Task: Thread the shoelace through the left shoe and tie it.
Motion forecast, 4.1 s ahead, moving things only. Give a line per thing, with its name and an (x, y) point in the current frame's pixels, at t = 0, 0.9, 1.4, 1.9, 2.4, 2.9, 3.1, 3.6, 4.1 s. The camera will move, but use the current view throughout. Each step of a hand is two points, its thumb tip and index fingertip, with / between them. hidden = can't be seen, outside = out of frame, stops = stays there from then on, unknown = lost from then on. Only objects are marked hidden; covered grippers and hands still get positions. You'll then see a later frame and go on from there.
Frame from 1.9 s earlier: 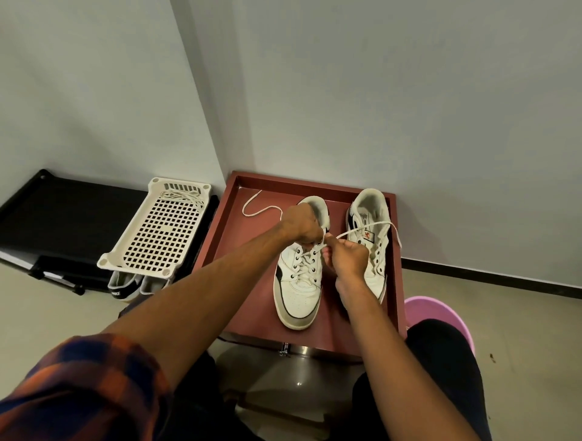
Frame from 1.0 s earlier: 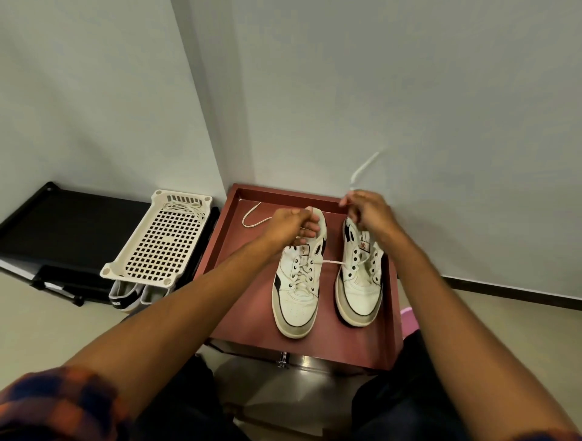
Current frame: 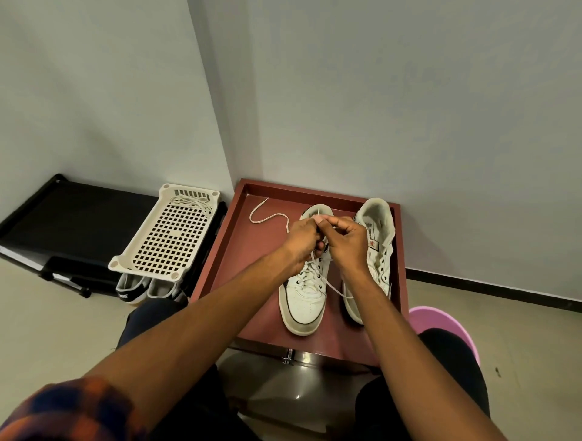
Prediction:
left hand: (315, 221)/(330, 226) (294, 240)/(297, 237) (296, 239)/(299, 232) (296, 239)/(297, 232) (294, 240)/(297, 243) (263, 225)/(268, 228) (233, 205)/(237, 205) (296, 241)/(294, 242) (277, 242)/(283, 226)
right hand: (320, 219)/(320, 215) (319, 234)/(321, 239) (308, 235)/(306, 236) (307, 237)/(306, 240) (307, 241)/(311, 247) (312, 238)/(320, 249) (306, 233)/(321, 246) (303, 234)/(310, 240) (305, 234)/(312, 242)

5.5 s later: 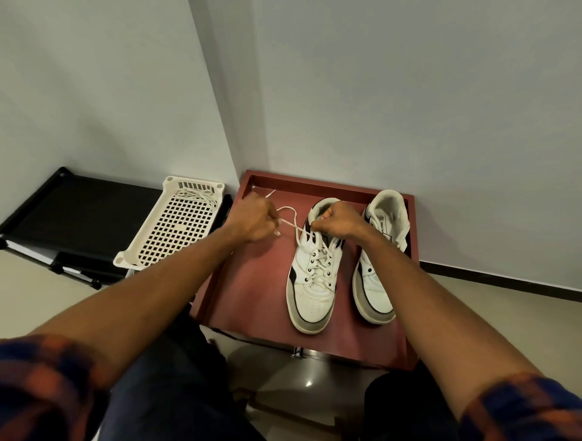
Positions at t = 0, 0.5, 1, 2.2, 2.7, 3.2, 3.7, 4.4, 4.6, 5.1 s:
white sneaker with black trim: (314, 273) (313, 273) (313, 272) (313, 289) stops
white shoelace: (317, 254) (318, 255) (315, 256) (308, 270) (303, 285) (316, 255) (306, 274) (311, 271) (310, 274) (318, 260)
left hand: (277, 221)/(277, 223) (284, 226)/(282, 225) (299, 246)/(300, 247) (299, 277)/(301, 279) (309, 309)/(303, 322) (277, 297)/(278, 311) (299, 242)/(302, 254) (310, 250)/(311, 258) (305, 238)/(308, 244) (315, 225)/(319, 225)
right hand: (315, 230)/(321, 236) (317, 230)/(322, 232) (313, 230)/(323, 234) (291, 233)/(304, 254) (282, 257)/(279, 246) (355, 195)/(349, 188) (295, 253)/(311, 227) (305, 257)/(309, 242) (302, 259)/(304, 247) (332, 227)/(343, 248)

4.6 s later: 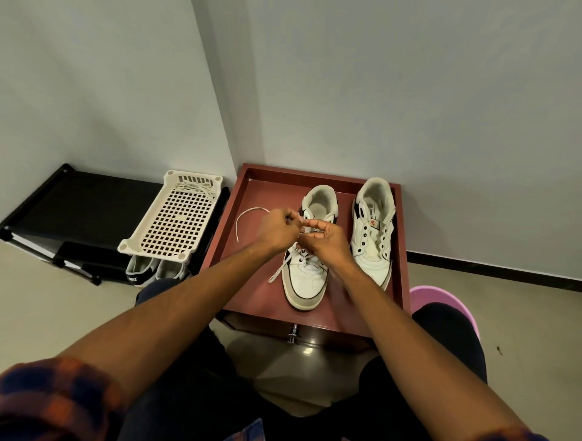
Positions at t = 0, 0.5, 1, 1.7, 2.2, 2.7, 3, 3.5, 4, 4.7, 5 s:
white sneaker with black trim: (306, 264) (306, 264) (309, 254) stops
white shoelace: (304, 252) (311, 241) (311, 248) (310, 248) (313, 244) (313, 243) (313, 244) (312, 244) (316, 237) stops
left hand: (299, 219)/(302, 225) (308, 207)/(312, 208) (320, 220)/(325, 222) (322, 220)/(330, 221) (318, 216)/(324, 212) (318, 216)/(324, 215) (318, 215)/(325, 212) (331, 217)/(332, 213) (325, 218)/(324, 215) stops
right hand: (296, 238)/(298, 228) (324, 211)/(334, 230) (339, 226)/(334, 231) (335, 223)/(331, 229) (334, 221)/(332, 230) (331, 215)/(331, 231) (332, 228)/(331, 226) (342, 228)/(339, 229) (411, 178)/(414, 182) (369, 186)/(364, 198) (388, 173)/(384, 185)

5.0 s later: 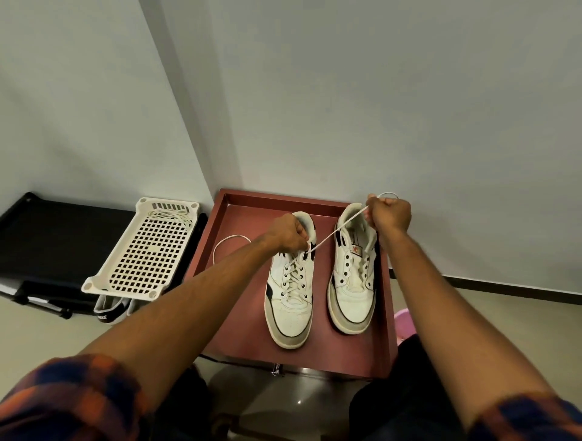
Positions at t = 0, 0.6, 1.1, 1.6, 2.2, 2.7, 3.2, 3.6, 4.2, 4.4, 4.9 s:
white shoelace: (296, 266) (293, 266) (292, 269) (287, 264) (290, 255) (291, 255) (295, 266) (293, 267) stops
left hand: (304, 248)/(303, 245) (275, 255)/(275, 244) (287, 257)/(280, 270) (278, 205)/(282, 217) (302, 183)/(307, 196) (293, 196)/(297, 198) (286, 236)/(288, 237) (280, 224)/(284, 227) (289, 239)/(287, 240) stops
right hand: (367, 200)/(364, 213) (333, 247)/(320, 237) (313, 250)/(329, 256) (299, 186)/(291, 199) (297, 213)/(289, 209) (303, 197)/(297, 212) (296, 234)/(300, 232) (293, 227)/(301, 227) (292, 273)/(290, 235) (288, 273)/(290, 239) (298, 238)/(298, 239)

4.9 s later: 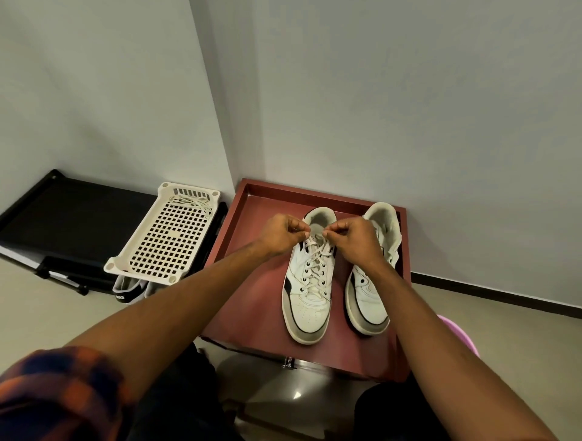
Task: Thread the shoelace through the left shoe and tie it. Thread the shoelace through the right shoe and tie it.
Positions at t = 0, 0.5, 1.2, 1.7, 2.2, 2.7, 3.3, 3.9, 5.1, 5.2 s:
white sneaker with black trim: (309, 281) (308, 283) (309, 278) (313, 271) (289, 246) (259, 237) (254, 235) stops
white sneaker with black trim: (372, 270) (372, 270) (372, 270) (372, 270) (376, 261) (375, 261) (323, 252) (318, 257) stops
white shoelace: (316, 266) (313, 275) (316, 261) (315, 262) (254, 228) stops
white shoelace: (193, 201) (193, 201) (193, 201) (193, 201) (193, 201) (193, 201) (193, 201) (193, 201) (177, 220) (176, 216)
left hand: (307, 235)/(308, 231) (298, 246)/(306, 233) (318, 251)/(309, 227) (338, 300)/(293, 255) (301, 271)/(269, 237) (268, 262)/(240, 233) (309, 316)/(293, 271) (239, 271)/(246, 265) (179, 243)/(169, 226) (171, 237)/(165, 222)
right hand: (322, 234)/(321, 235) (315, 265)/(308, 257) (326, 228)/(328, 230) (321, 224)/(325, 226) (349, 259)/(395, 233) (353, 271)/(392, 260) (298, 267)/(341, 250) (277, 263)/(282, 273) (187, 217)/(184, 216) (186, 211)/(185, 211)

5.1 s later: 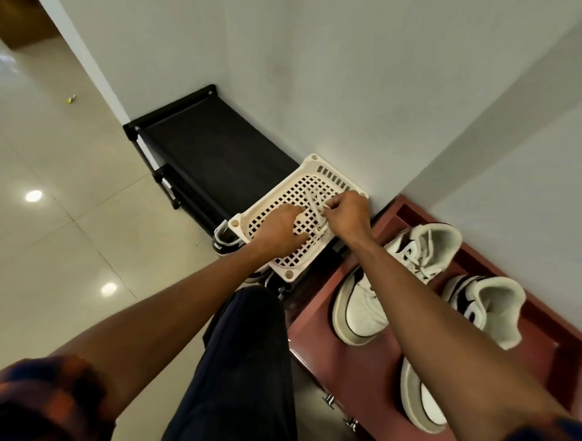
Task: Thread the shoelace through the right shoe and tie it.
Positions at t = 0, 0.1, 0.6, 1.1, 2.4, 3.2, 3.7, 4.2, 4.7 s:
white shoelace: (317, 207) (327, 209) (416, 369) (434, 387) outside outside outside outside outside
left hand: (308, 234)/(303, 207) (310, 228)/(309, 206) (461, 352)/(470, 337) (464, 336)/(454, 353) (456, 358)/(440, 375) (458, 383)/(446, 385) (463, 396)/(463, 399) (465, 415)/(455, 402) (457, 392)/(459, 390)
right hand: (328, 209)/(325, 206) (340, 208)/(338, 208) (446, 343)/(453, 366) (506, 374)/(510, 408) (528, 425)/outside (507, 429)/(502, 427) (465, 422)/(464, 433) (473, 424)/(469, 421) (483, 411)/(484, 416)

